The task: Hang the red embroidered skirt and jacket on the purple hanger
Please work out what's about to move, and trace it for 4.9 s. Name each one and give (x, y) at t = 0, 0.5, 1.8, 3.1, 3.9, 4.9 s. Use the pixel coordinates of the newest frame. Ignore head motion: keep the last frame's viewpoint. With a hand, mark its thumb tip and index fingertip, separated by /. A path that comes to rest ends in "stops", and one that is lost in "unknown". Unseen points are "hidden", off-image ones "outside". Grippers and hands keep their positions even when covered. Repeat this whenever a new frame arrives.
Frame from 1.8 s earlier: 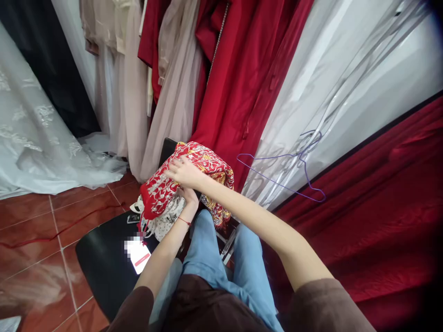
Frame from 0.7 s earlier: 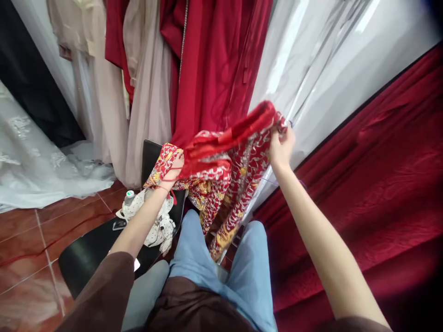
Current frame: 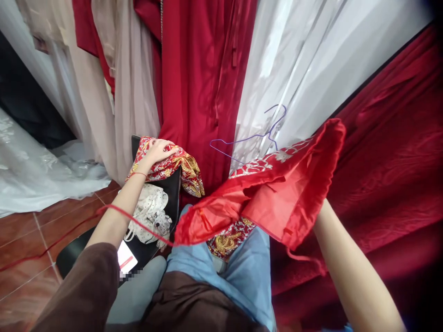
red embroidered skirt: (235, 187) (245, 208) (242, 214) (242, 211) (239, 208) (239, 207)
left hand: (177, 149)/(174, 145) (215, 219)/(215, 212) (230, 172)/(231, 170) (226, 169)/(225, 158) (214, 156)/(204, 159) (203, 152)/(200, 153)

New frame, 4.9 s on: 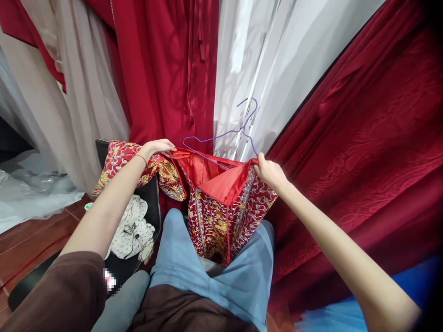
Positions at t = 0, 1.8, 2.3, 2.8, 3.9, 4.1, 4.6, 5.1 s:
red embroidered skirt: (220, 205) (225, 201) (229, 197) (233, 200) (230, 199) (230, 198) (225, 194) (224, 191)
left hand: (179, 152)/(176, 153) (199, 138)/(197, 141) unknown
right hand: (255, 164)/(258, 160) (270, 154)/(264, 158) (290, 160)/(288, 166) (303, 161)/(307, 168) (288, 158)/(289, 165) (281, 151)/(277, 155) (253, 164)/(248, 151) (233, 157)/(230, 155)

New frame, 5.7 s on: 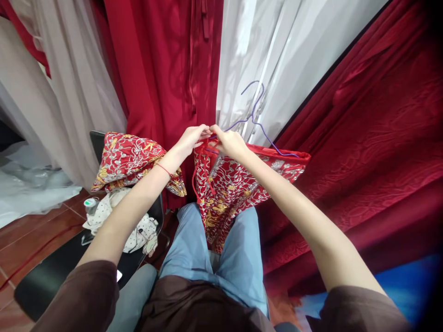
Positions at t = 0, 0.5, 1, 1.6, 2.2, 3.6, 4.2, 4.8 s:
red embroidered skirt: (230, 186) (229, 188) (230, 185) (223, 177) (228, 178) (238, 184) (240, 186) (244, 179)
purple wire hanger: (247, 131) (247, 131) (247, 131) (247, 131) (257, 130) (261, 133) (256, 136) (248, 127)
left hand: (207, 127)/(208, 132) (204, 145)/(206, 144) (203, 141)/(203, 141) (216, 150)/(211, 150) (217, 144)/(213, 153) (227, 148)/(228, 147) (217, 143)/(218, 142) (214, 145)/(216, 144)
right hand: (212, 142)/(211, 132) (213, 145)/(204, 135) (210, 141)/(203, 141) unknown

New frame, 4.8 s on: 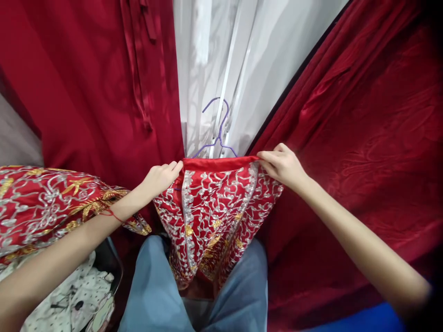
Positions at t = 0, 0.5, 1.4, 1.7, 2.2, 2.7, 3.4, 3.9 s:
red embroidered skirt: (215, 214) (197, 219) (197, 216) (194, 215) (194, 216) (185, 214) (192, 205) (207, 199)
left hand: (176, 170)/(179, 167) (160, 151)/(159, 157) (155, 168)/(160, 166) (157, 164)/(162, 165) (164, 163)/(169, 165) (167, 171)/(173, 167) (160, 179)/(151, 171) (165, 226)/(160, 218)
right hand: (259, 161)/(258, 165) (227, 197)/(236, 187) (206, 179)/(204, 186) (202, 166)/(197, 165) (168, 190)/(175, 189) (175, 141)/(167, 151) (182, 208)/(187, 216) (176, 216)/(178, 221)

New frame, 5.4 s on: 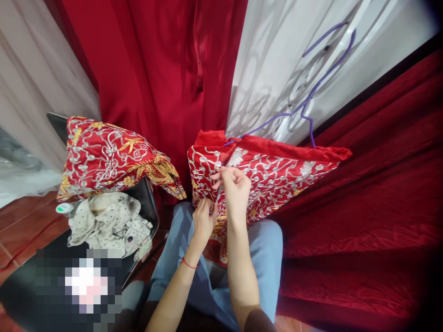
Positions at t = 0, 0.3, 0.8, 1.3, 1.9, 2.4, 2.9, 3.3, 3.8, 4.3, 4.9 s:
red embroidered skirt: (253, 180) (253, 180) (256, 180) (257, 183) (241, 188) (250, 189) (251, 185) (249, 184) (247, 186) (244, 190) (244, 192)
left hand: (214, 204)/(214, 209) (213, 198)/(211, 201) (219, 183)/(222, 184) (223, 188)/(226, 181) (201, 124)/(203, 139) (202, 125)/(198, 135) (197, 124)/(197, 137) (202, 143)/(195, 137) (215, 161)/(215, 164) (225, 161)/(218, 170) (233, 129)/(227, 133)
right hand: (221, 168)/(219, 172) (221, 167)/(218, 169) (223, 170)/(221, 175) (228, 163)/(225, 170) (317, 165)/(322, 161) (338, 158)/(335, 166) (247, 169)/(239, 166) (221, 154)/(214, 158) (220, 162)/(218, 166) (254, 111)/(253, 114) (341, 172)/(335, 171)

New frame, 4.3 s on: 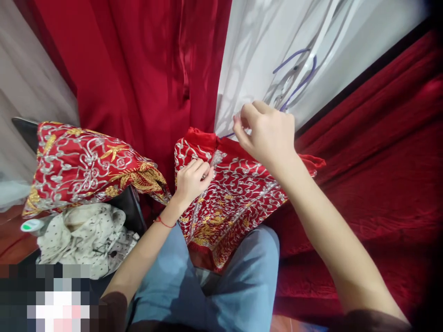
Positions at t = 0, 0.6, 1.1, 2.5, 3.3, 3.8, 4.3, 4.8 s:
red embroidered skirt: (232, 194) (232, 196) (241, 198) (243, 189) (247, 185) (249, 180) stops
left hand: (212, 167)/(206, 175) (219, 136)/(214, 139) (228, 134)/(220, 139) (195, 202)/(193, 202) (207, 208)/(207, 207) (211, 212)/(214, 215) (202, 206)/(200, 206) (201, 207)/(203, 212)
right hand: (237, 120)/(237, 122) (314, 174)/(310, 172) (316, 162)/(313, 159) (210, 200)/(211, 200) (207, 217)/(200, 217) (222, 213)/(216, 206) (207, 223)/(204, 226) (200, 198)/(200, 198)

